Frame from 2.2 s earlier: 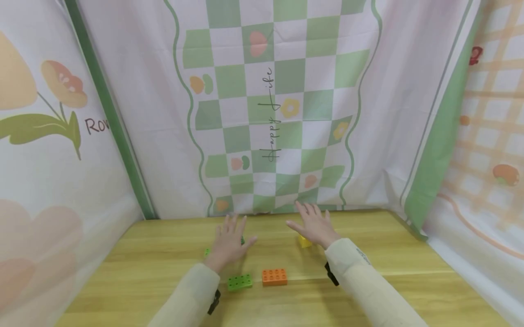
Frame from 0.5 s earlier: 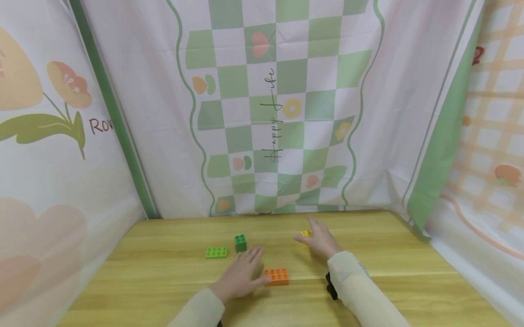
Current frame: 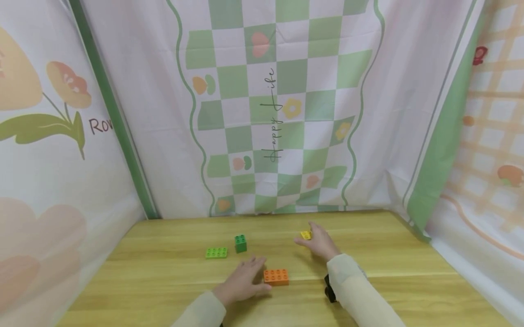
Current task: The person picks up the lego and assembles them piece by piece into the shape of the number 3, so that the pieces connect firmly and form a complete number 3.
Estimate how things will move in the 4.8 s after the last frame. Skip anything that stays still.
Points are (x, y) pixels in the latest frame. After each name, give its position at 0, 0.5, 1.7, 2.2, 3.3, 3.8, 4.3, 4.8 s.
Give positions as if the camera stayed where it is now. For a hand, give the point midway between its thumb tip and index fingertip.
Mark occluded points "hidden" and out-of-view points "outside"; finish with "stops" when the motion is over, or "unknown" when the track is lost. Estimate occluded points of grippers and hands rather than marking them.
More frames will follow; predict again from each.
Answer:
yellow square lego brick: (305, 237) (305, 237) (306, 238) (302, 229) (288, 236) (285, 242) (283, 249) (282, 255)
right hand: (314, 230) (315, 232) (318, 237) (313, 227) (299, 233) (295, 239) (295, 244) (294, 251)

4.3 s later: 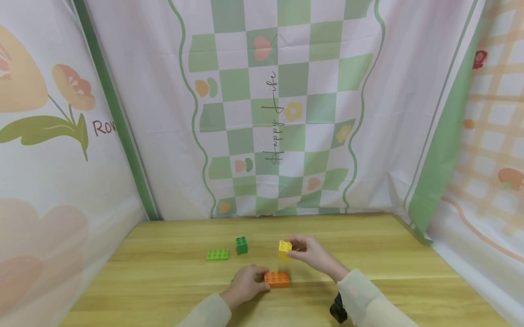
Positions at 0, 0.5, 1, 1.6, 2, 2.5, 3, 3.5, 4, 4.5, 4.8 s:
yellow square lego brick: (284, 250) (283, 256) (283, 263) (283, 267) stops
right hand: (296, 245) (295, 253) (294, 259) (294, 263) (293, 263) (294, 265) stops

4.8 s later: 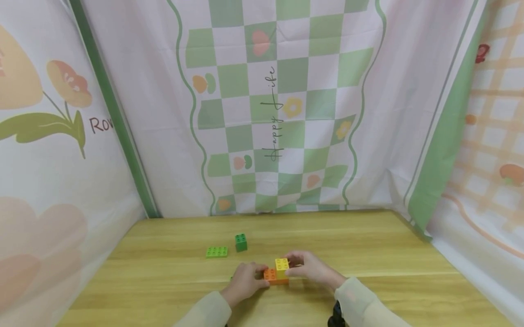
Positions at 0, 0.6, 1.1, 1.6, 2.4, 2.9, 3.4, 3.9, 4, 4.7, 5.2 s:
light green flat lego plate: (232, 279) (232, 279) (232, 279) (232, 279) (245, 279) (249, 267) (256, 261) (264, 259) (266, 259) (277, 260) (281, 263)
left hand: (280, 276) (274, 265) (261, 261) (257, 275) (256, 280) (260, 267) (266, 260) (274, 259) (276, 259) (285, 259) (290, 261)

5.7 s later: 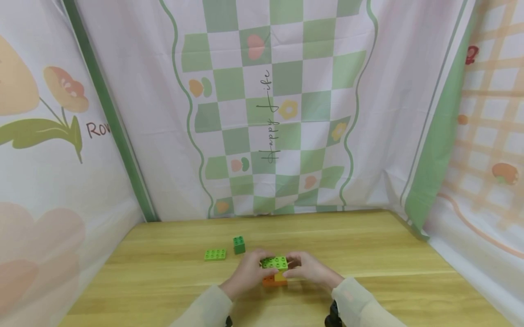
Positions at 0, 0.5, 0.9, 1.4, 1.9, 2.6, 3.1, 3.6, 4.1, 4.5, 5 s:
left hand: (289, 264) (289, 264) (288, 265) (288, 266) (288, 267) (287, 267) (288, 267) (286, 260) (269, 243) (254, 236) (250, 235)

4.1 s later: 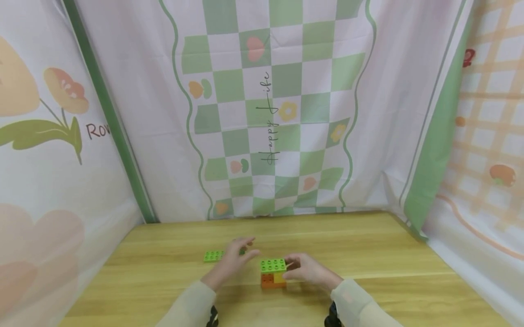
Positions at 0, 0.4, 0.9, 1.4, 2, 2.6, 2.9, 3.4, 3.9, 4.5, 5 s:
dark green square lego brick: (242, 250) (242, 250) (242, 250) (242, 250) (242, 250) (239, 246) (238, 246) (239, 246) (238, 244) (248, 241) (266, 244)
left hand: (269, 244) (253, 237) (250, 237) (250, 237) (248, 241) (249, 243) (248, 244) (249, 243) (250, 241) (260, 238) (277, 240)

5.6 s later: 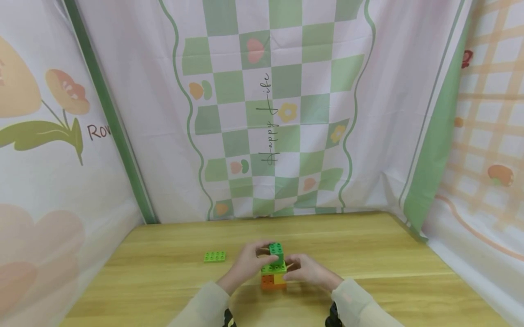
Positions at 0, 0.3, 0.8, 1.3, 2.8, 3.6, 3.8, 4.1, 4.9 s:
left hand: (288, 249) (290, 252) (292, 255) (292, 256) (292, 256) (291, 256) (291, 256) (292, 258) (278, 243)

